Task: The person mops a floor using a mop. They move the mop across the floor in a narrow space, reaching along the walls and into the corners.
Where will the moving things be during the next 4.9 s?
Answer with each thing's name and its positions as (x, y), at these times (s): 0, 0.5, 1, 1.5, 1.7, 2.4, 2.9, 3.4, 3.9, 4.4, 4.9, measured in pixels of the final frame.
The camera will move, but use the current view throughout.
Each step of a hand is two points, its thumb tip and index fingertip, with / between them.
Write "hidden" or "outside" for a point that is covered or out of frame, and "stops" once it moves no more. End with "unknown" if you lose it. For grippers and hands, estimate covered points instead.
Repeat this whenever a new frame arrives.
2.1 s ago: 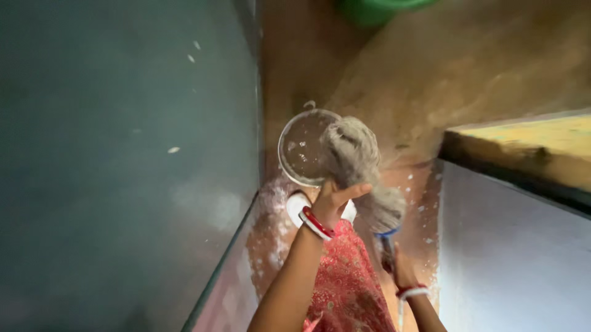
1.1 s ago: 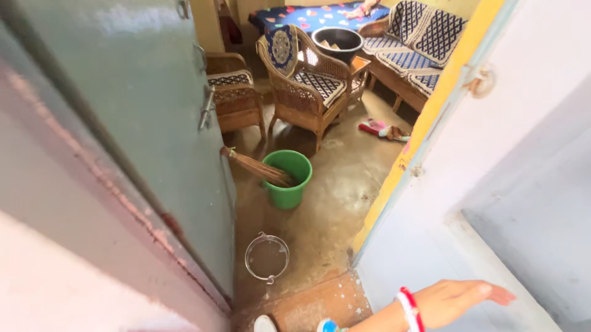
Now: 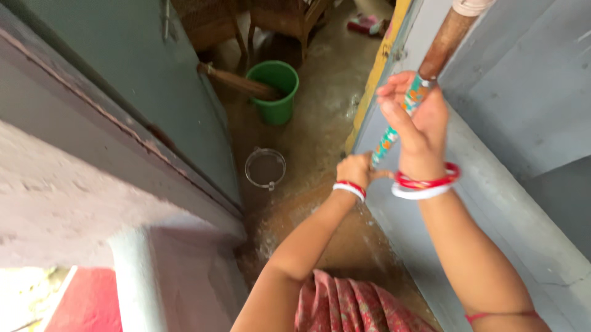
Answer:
string mop with blue floral handle: (380, 153) (412, 198) (380, 259) (348, 300) (361, 316) (389, 264) (412, 300) outside outside outside outside
left hand: (394, 176)/(370, 166) (416, 201)/(405, 196) (381, 257)/(378, 257) (347, 291)/(343, 291) (359, 308)/(355, 303) (415, 273)/(409, 270) (414, 299)/(405, 295) outside outside outside outside
right hand: (394, 98)/(401, 81) (453, 190)/(437, 190) (412, 277)/(397, 267) (384, 312)/(369, 311) (393, 309)/(387, 311) (433, 318)/(447, 328) (477, 326)/outside outside outside outside outside

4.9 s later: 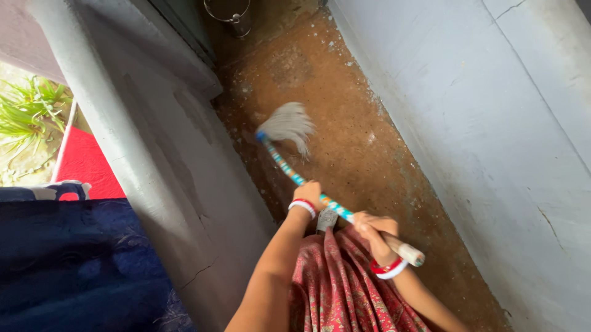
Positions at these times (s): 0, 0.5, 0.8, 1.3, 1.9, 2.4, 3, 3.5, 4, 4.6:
string mop with blue floral handle: (325, 200) (351, 217) (430, 286) outside (394, 264) (305, 219) (386, 243) outside outside (383, 240)
left hand: (326, 203)/(318, 195) (350, 212)/(350, 209) (422, 279)/(419, 277) outside (390, 259)/(385, 250) (311, 215)/(305, 210) (384, 236)/(388, 231) (440, 331)/outside outside (379, 236)/(374, 228)
right hand: (363, 225)/(370, 237) (380, 261)/(393, 275) outside outside outside (339, 255)/(348, 266) (431, 292)/(436, 313) outside outside (411, 306)/(409, 315)

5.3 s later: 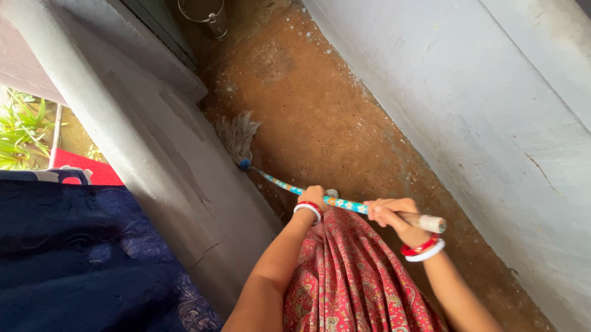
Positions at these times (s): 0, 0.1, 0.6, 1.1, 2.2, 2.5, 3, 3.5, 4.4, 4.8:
string mop with blue floral handle: (328, 200) (343, 202) (451, 238) (479, 321) (304, 170) (313, 186) (421, 220) (467, 326) (357, 184) (307, 190)
left hand: (330, 202)/(326, 197) (345, 209)/(342, 198) (442, 240)/(446, 233) (457, 326)/(451, 319) (303, 173)/(304, 169) (315, 188)/(314, 183) (417, 221)/(413, 219) (440, 325)/(447, 322) (351, 186)/(349, 185) (307, 190)/(306, 187)
right hand: (378, 210)/(387, 226) (398, 212)/(408, 231) (498, 280)/(497, 286) outside (336, 199)/(335, 203) (350, 205)/(354, 211) (456, 265)/(461, 267) outside (375, 230)/(377, 231) (341, 222)/(343, 224)

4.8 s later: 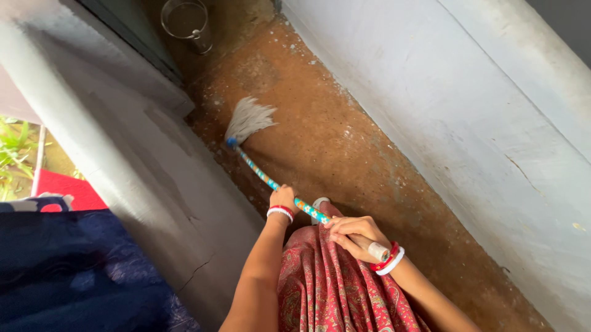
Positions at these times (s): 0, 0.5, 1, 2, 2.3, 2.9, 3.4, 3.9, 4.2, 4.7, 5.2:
string mop with blue floral handle: (298, 203) (358, 203) (454, 258) (284, 84) (261, 88) (282, 127) (341, 146) (350, 103) (357, 95) (410, 141) (348, 159)
left hand: (299, 202)/(298, 198) (355, 199)/(355, 197) (439, 259)/(436, 252) (283, 96)/(286, 96) (266, 102)/(269, 99) (280, 135)/(282, 134) (340, 152)/(336, 152) (346, 106)/(348, 107) (368, 92)/(359, 96) (422, 149)/(419, 144) (357, 160)/(350, 158)
right hand: (333, 236)/(335, 237) (399, 243)/(403, 246) (486, 292)/(500, 304) (294, 93)/(298, 96) (282, 93)/(287, 98) (321, 117)/(327, 122) (385, 100)/(393, 103) (406, 58)/(422, 62) (398, 100)/(411, 102) (424, 148)/(430, 154) (390, 162)/(401, 176)

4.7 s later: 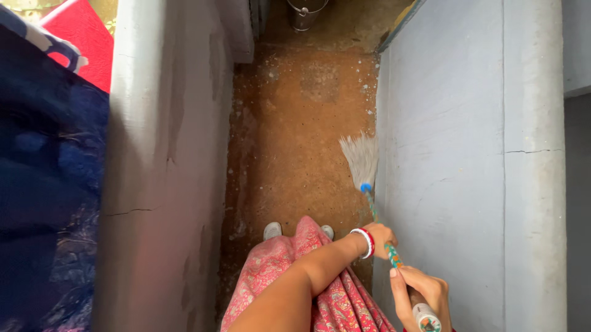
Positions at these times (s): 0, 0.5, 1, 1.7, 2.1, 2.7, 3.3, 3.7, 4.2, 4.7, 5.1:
string mop with blue floral handle: (389, 247) (332, 219) (289, 223) (333, 298) (321, 325) (388, 258) (443, 309) (383, 293) (338, 308) (349, 307) (396, 268)
left hand: (391, 257)/(392, 251) (336, 221)/(332, 214) (298, 214)/(296, 211) (330, 277)/(327, 272) (318, 303)/(317, 301) (383, 228)/(382, 229) (437, 293)/(430, 291) (380, 275)/(368, 265) (332, 286)/(329, 285) (339, 280)/(338, 281) (386, 244)/(384, 240)
right hand: (396, 271)/(398, 279) (363, 262)/(362, 279) (325, 265)/(335, 277) (394, 323)/(410, 324) (351, 317)/(371, 320) (453, 324)/outside outside outside outside outside outside

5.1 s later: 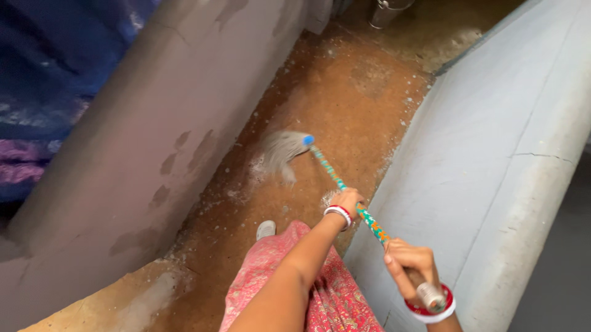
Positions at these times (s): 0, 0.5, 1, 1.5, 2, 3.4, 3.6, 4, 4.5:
string mop with blue floral handle: (360, 210) (390, 267) (348, 193) (291, 133) (299, 153) (396, 32) (416, 48) (429, 89) (372, 79)
left hand: (362, 210)/(362, 207) (387, 276)/(392, 269) (343, 206)/(345, 197) (300, 152)/(300, 150) (310, 174)/(308, 176) (399, 61)/(393, 59) (418, 80)/(415, 77) (420, 128)/(419, 126) (367, 111)/(367, 108)
right hand: (386, 256)/(399, 268) (394, 302)/(404, 319) (384, 222)/(377, 243) (306, 140)/(313, 159) (338, 109)/(358, 129) (410, 10)/(420, 22) (427, 22)/(436, 32) (442, 52)/(443, 63) (399, 54)/(397, 76)

